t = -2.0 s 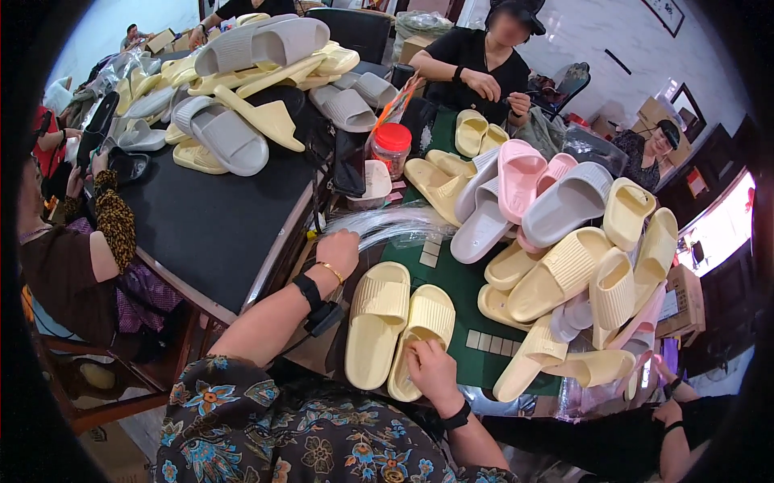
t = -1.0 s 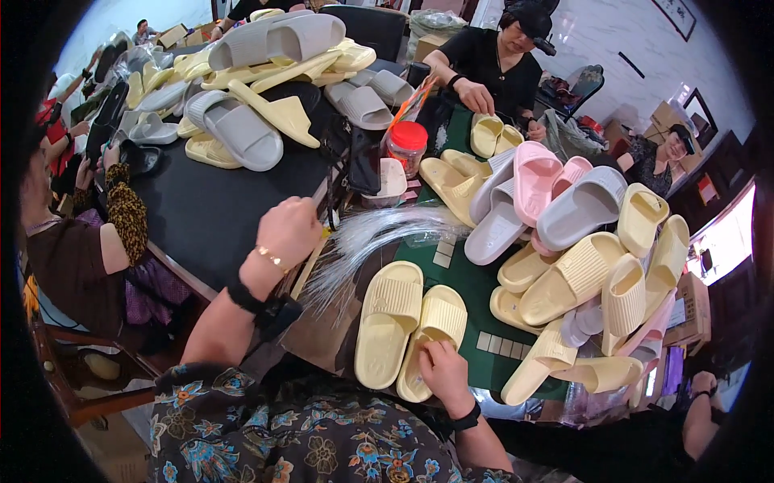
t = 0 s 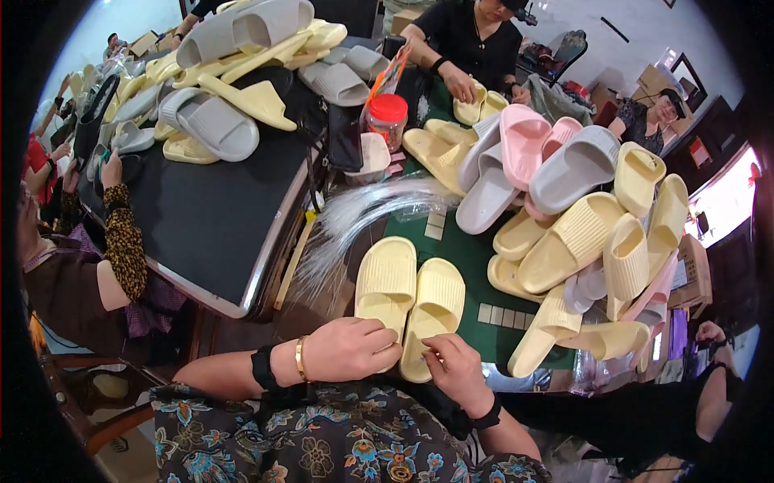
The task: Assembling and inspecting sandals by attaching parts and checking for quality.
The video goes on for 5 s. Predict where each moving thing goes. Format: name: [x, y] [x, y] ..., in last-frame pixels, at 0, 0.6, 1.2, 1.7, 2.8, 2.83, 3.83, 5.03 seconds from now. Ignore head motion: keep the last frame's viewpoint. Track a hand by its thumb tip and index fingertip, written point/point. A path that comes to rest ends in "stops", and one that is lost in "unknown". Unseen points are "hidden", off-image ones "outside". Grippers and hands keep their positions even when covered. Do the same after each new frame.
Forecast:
thin clear plastic tie: [411, 347] [402, 374] [413, 378] [414, 342] [420, 266] [419, 267] [424, 252] [423, 255]
left hand: [377, 358]/[391, 349] [371, 388]/[369, 381] [382, 407]/[381, 400] [379, 361]/[384, 355] [376, 244]/[363, 247] [377, 244]/[363, 247] [416, 252]/[419, 245] [416, 260]/[420, 241]
right hand: [427, 354]/[428, 343] [421, 379]/[425, 373] [428, 380]/[432, 374] [432, 350]/[434, 341] [468, 272]/[471, 275] [467, 271]/[470, 273] [433, 255]/[431, 251] [430, 258]/[427, 255]

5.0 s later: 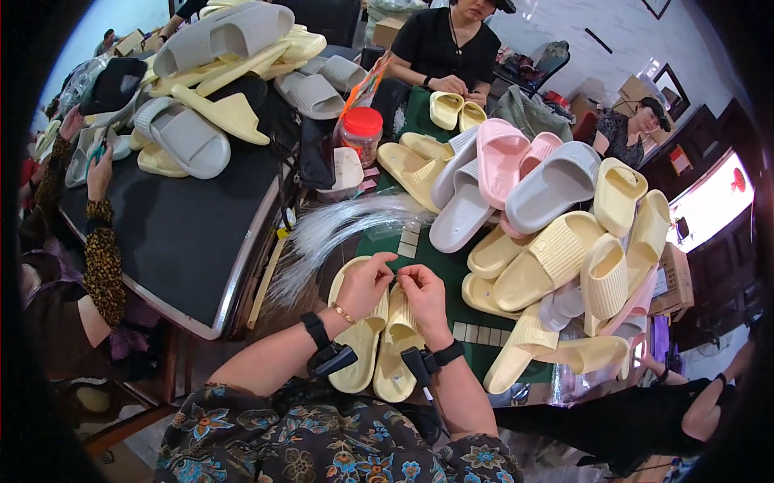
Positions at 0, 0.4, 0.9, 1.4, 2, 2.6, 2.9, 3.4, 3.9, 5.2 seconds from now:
pale yellow slide sandal: [398, 343] [398, 343] [398, 343] [398, 343] [398, 343] [398, 343] [398, 343] [398, 343] [398, 343] [404, 325]
left hand: [388, 279]/[392, 260] [387, 280]/[392, 260] [388, 279]/[387, 275] [390, 281]/[388, 278] [397, 279]/[395, 277] [399, 280]/[396, 279] [399, 279]/[396, 278] [387, 283]/[385, 279] [388, 284]/[387, 279] [159, 124]/[175, 133]

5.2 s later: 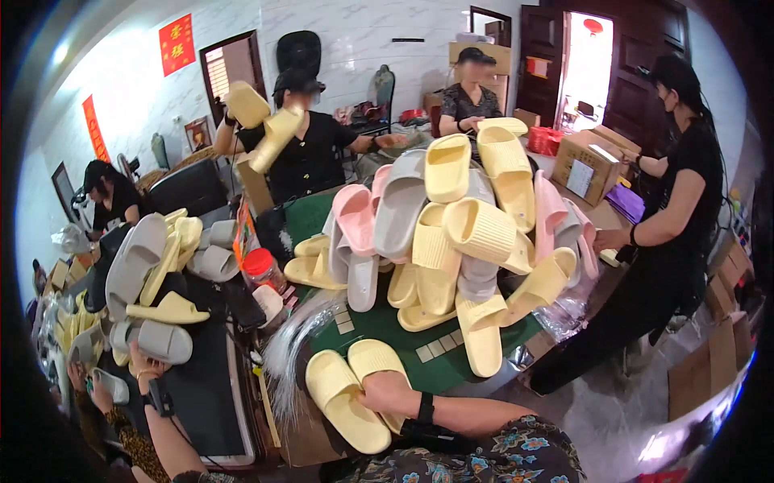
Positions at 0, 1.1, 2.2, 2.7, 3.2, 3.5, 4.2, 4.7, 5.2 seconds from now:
pale yellow slide sandal: [345, 401] [569, 199] [561, 201] [561, 201] hidden hidden hidden hidden hidden
pale yellow slide sandal: [380, 377] [580, 207] hidden hidden hidden hidden hidden hidden hidden
gray slide sandal: [160, 342] [259, 395] [361, 411] [344, 433] [346, 402] [347, 399] [335, 400] stops
gray slide sandal: [126, 336] [237, 323] [385, 341] [417, 344] [397, 374] [399, 374] [394, 382] stops
thin clear plastic tie: hidden hidden hidden hidden hidden hidden hidden [244, 316] [206, 350]
left hand: [133, 334]/[147, 336] [200, 383]/[222, 377] [333, 456]/[328, 422] [301, 457]/[301, 429] [330, 366]/[303, 334] [357, 404]/[329, 382] [280, 338]/[275, 341] [236, 304]/[239, 305] [186, 336]/[190, 338]
right hand: [360, 391]/[377, 391] [582, 192]/[585, 190] [417, 344]/[407, 350] [451, 330]/[438, 332] [415, 347]/[413, 333] [416, 374]/[412, 352] [421, 368]/[419, 363] stops

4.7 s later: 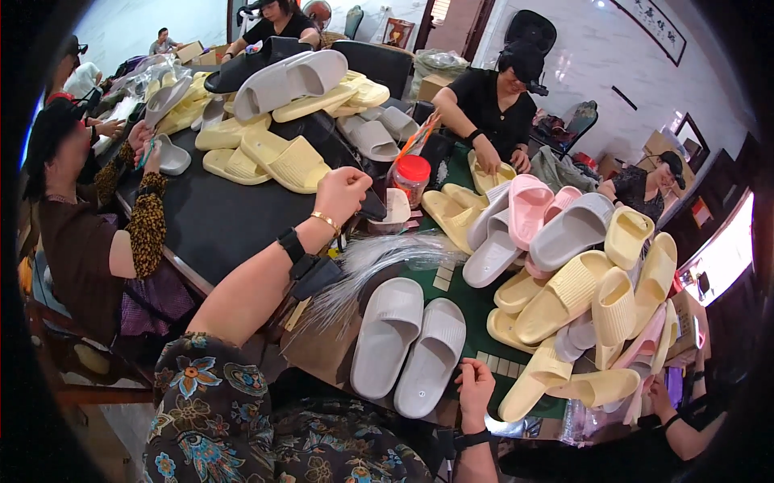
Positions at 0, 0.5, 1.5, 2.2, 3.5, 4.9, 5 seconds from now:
thin clear plastic tie: [366, 200] [301, 199] [389, 401] [392, 395] [430, 309] [427, 307] [435, 308]
left hand: [370, 184]/[370, 188] [294, 172]/[295, 178] [370, 381]/[370, 393] [375, 383]/[369, 396] [408, 294]/[409, 294] [424, 311]/[423, 308] [429, 312]/[427, 309]
right hand: [467, 366]/[463, 362] [467, 367]/[463, 363] [405, 411]/[409, 408] [412, 399]/[417, 402] [451, 310]/[452, 308] [434, 312]/[433, 309] [438, 312]/[438, 308]

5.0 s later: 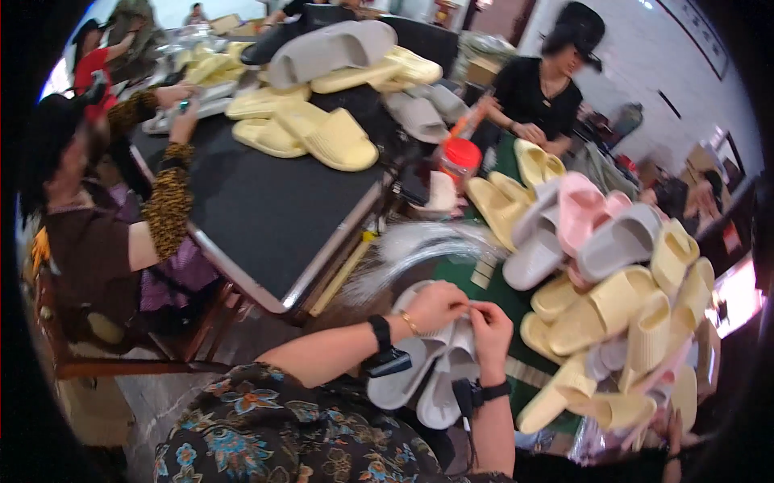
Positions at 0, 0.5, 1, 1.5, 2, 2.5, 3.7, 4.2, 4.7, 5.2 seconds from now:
gray slide sandal: [405, 350] [405, 350] [405, 350] [405, 350] [405, 350] [409, 344] [684, 276] [682, 290] [674, 320] [662, 337]
gray slide sandal: [449, 372] [449, 372] [449, 372] [449, 372] [449, 372] [460, 361] hidden hidden hidden hidden
pale yellow slide sandal: [327, 134] [327, 134] [327, 134] [327, 134] [327, 134] [320, 139] [288, 202] stops
pale yellow slide sandal: [269, 138] [269, 138] [269, 138] [269, 138] [269, 138] [269, 138] [269, 138] [278, 138] [260, 121] [331, 65]
pale yellow slide sandal: [266, 103] [266, 103] [266, 103] [266, 103] [266, 103] [266, 103] [266, 103] [266, 103] [284, 112] [340, 145]
left hand: [463, 309]/[461, 305] [462, 305]/[459, 303] [462, 307]/[460, 303] [464, 307]/[460, 304] [368, 172]/[362, 143] [326, 161]/[309, 148] [297, 198]/[280, 197] [283, 158]/[266, 126] [280, 127]/[262, 110] [276, 91]/[298, 62]
right hand: [471, 309]/[472, 305] [468, 311]/[471, 311] [469, 310]/[472, 310] [466, 312]/[468, 311] [465, 354]/[468, 349] [423, 352]/[444, 366] [686, 284]/[689, 289] [685, 319]/[688, 321] [681, 337]/[683, 335] [673, 360]/[676, 355]

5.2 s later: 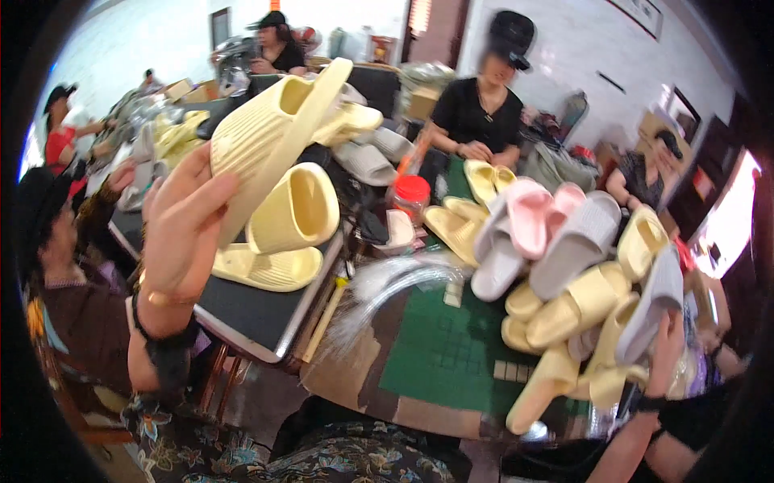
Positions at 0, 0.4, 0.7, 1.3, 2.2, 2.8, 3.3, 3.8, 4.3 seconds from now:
gray slide sandal: [651, 302] [656, 298] [656, 301] [665, 315] [665, 315] [665, 315] hidden hidden hidden
pale yellow slide sandal: [273, 139] [472, 324] [472, 345] [453, 351] [457, 351] [458, 356] [476, 355] [456, 367] [453, 368]
pale yellow slide sandal: [293, 209] [496, 359] [483, 368] [472, 367] [409, 383] [415, 386] [414, 348] stops
left hand: [232, 173]/[246, 141] [446, 348]/[460, 301] [477, 365]/[486, 337] [419, 345]/[410, 314] [413, 367]/[428, 340] [417, 373]/[425, 347] [392, 357]/[391, 339] [389, 359]/[390, 339] [384, 306]/[379, 297]
right hand: [668, 319]/[671, 313] [662, 314]/[666, 309] [659, 317]/[662, 314] [670, 339]/[671, 331] [468, 376]/[488, 359] [474, 374]/[477, 368] [489, 373]/[492, 364] [468, 387]/[478, 376] [467, 426]/[469, 425]

